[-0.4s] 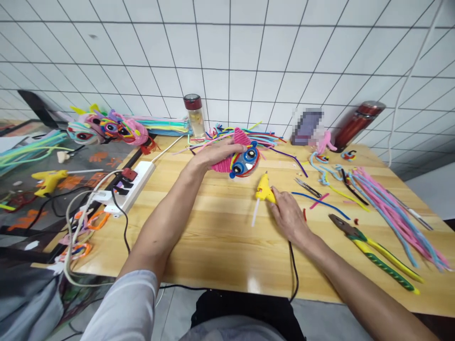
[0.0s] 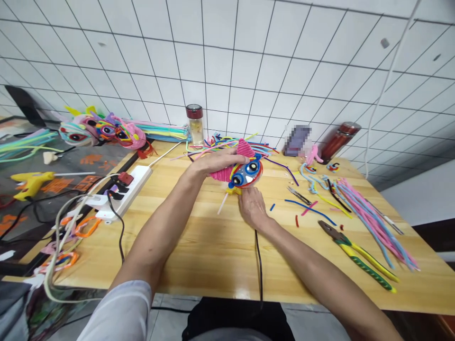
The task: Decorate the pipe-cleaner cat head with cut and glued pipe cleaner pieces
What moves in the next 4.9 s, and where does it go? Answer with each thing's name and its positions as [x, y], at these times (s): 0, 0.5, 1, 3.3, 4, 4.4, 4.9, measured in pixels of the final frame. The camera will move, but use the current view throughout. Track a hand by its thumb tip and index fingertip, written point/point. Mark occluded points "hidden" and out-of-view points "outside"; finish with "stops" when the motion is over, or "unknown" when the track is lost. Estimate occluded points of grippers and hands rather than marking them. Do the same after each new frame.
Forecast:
pink pipe-cleaner cat head with blue eyes: [242, 169] [266, 196] hidden hidden [274, 200] [278, 205] [281, 210]
yellow hot glue gun: [234, 189] [237, 187] [241, 184] stops
pliers with green and yellow handles: [352, 250] [352, 250] [352, 250] [351, 239] [363, 216] [322, 218] [314, 215]
left hand: [250, 161]/[248, 164] [278, 191]/[273, 191] unknown
right hand: [242, 196]/[239, 187] [302, 200]/[295, 199] [294, 208]/[286, 208] [357, 251]/[356, 237] [343, 226]/[336, 226] [322, 223]/[321, 202] [316, 219]/[327, 197]

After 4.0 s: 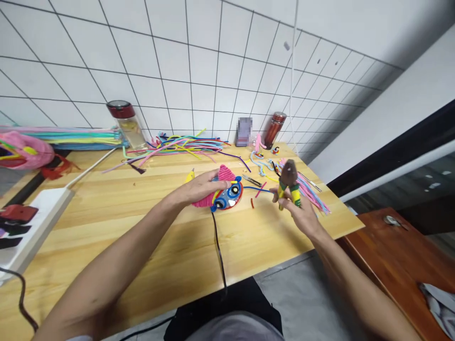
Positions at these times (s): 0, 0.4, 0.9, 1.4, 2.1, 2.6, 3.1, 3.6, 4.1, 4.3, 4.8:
pink pipe-cleaner cat head with blue eyes: [225, 190] [228, 194] [232, 198] [232, 201] [234, 203] [234, 200] [234, 198] [234, 199] [235, 197] [235, 197] [238, 199]
pliers with green and yellow handles: [290, 186] [266, 195] [259, 194] [259, 196] [261, 198] [260, 194] [281, 197] [279, 212] [297, 216] stops
left hand: [235, 182]/[230, 183] [239, 185]/[237, 183] [239, 193]/[244, 189] [241, 196]/[245, 192] [243, 198]/[249, 194] [242, 195]/[245, 192] [240, 192]/[235, 185] [240, 195]/[237, 183] [242, 193]/[239, 186] [241, 193]/[239, 187] [242, 199]/[243, 189]
right hand: [280, 198]/[277, 199] [268, 199]/[265, 182] [263, 197]/[267, 176] [263, 195]/[263, 182] [266, 196]/[262, 193] [263, 191]/[264, 174] [279, 203]/[283, 186] [279, 207]/[279, 198] [253, 194]/[248, 195] [251, 195]/[246, 197] [256, 197]/[254, 201]

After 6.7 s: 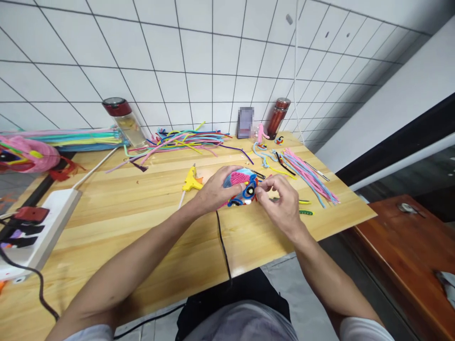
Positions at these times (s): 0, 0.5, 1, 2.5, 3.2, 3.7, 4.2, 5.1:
pink pipe-cleaner cat head with blue eyes: [241, 187] [243, 183] [240, 190] [236, 199] [232, 201] [232, 201] [232, 201] [233, 204]
left hand: [244, 185]/[244, 172] [247, 190]/[250, 170] [247, 187]/[246, 174] [245, 193]/[243, 193] [242, 195]/[241, 195] [241, 193]/[240, 192] [240, 194]/[240, 193] [243, 198]/[243, 199]
right hand: [260, 186]/[261, 191] [256, 184]/[258, 189] [260, 190]/[252, 188] [261, 192]/[254, 191] [253, 200]/[248, 201] [253, 202]/[250, 202] [252, 202]/[248, 201] [249, 200]/[247, 202]

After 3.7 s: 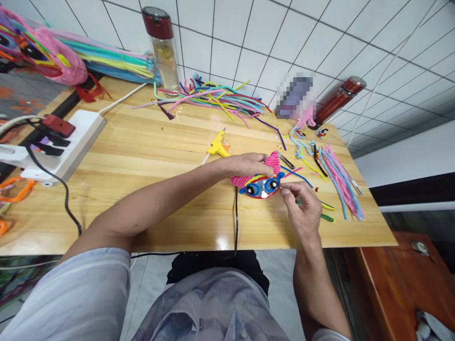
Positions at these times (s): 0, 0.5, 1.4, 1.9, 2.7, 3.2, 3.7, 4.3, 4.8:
pink pipe-cleaner cat head with blue eyes: [260, 180] [260, 179] [261, 183] [261, 182] [262, 184] [263, 184] [242, 161] [199, 115] [210, 145]
yellow hot glue gun: [218, 146] [218, 146] [218, 146] [218, 146] [218, 146] [218, 146] [218, 146] [216, 147] [296, 141]

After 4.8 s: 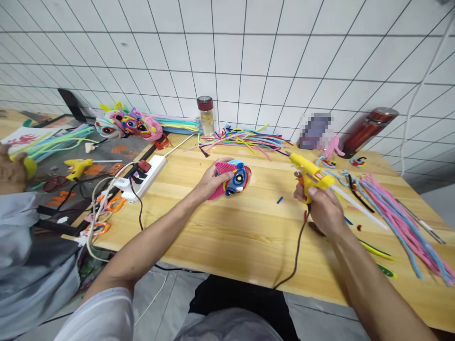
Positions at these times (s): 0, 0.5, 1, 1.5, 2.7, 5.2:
pink pipe-cleaner cat head with blue eyes: [232, 178] [242, 191] [244, 193] [244, 194] [244, 193] [211, 165]
yellow hot glue gun: [311, 174] [287, 199] [285, 199] [280, 200] [280, 199] [269, 188]
left hand: [234, 173]/[232, 161] [243, 191]/[244, 176] [244, 193]/[245, 178] [243, 195]/[246, 178] [244, 195]/[247, 178] [214, 159]/[210, 150]
right hand: [303, 187]/[293, 183] [283, 211]/[276, 211] [280, 208]/[279, 217] [277, 209]/[275, 219] [278, 207]/[279, 220] [269, 200]/[268, 188]

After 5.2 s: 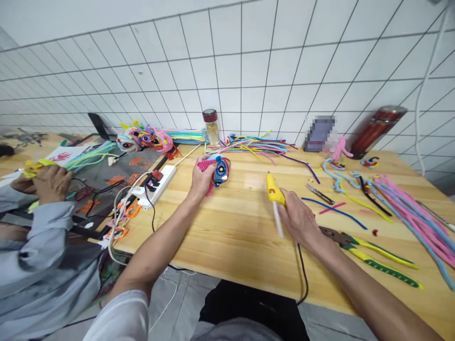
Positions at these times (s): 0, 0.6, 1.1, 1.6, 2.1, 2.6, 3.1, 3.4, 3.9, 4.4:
pink pipe-cleaner cat head with blue eyes: [217, 171] [236, 167] [269, 197] stops
yellow hot glue gun: [274, 192] [250, 180] [234, 171] stops
small black thread snips: [321, 194] [321, 194] [321, 194] [321, 194] [321, 194] [314, 188] [309, 183] [292, 195] stops
left hand: [219, 166]/[216, 158] [238, 156]/[234, 161] [281, 192]/[277, 192] unknown
right hand: [274, 204]/[273, 193] [238, 177]/[237, 173] [306, 189]/[302, 183] [328, 184]/[323, 180] [361, 199]/[359, 197] [319, 190]/[320, 191] [315, 186]/[312, 185] [294, 199]/[292, 202] [290, 200]/[287, 201] [287, 201]/[286, 201]

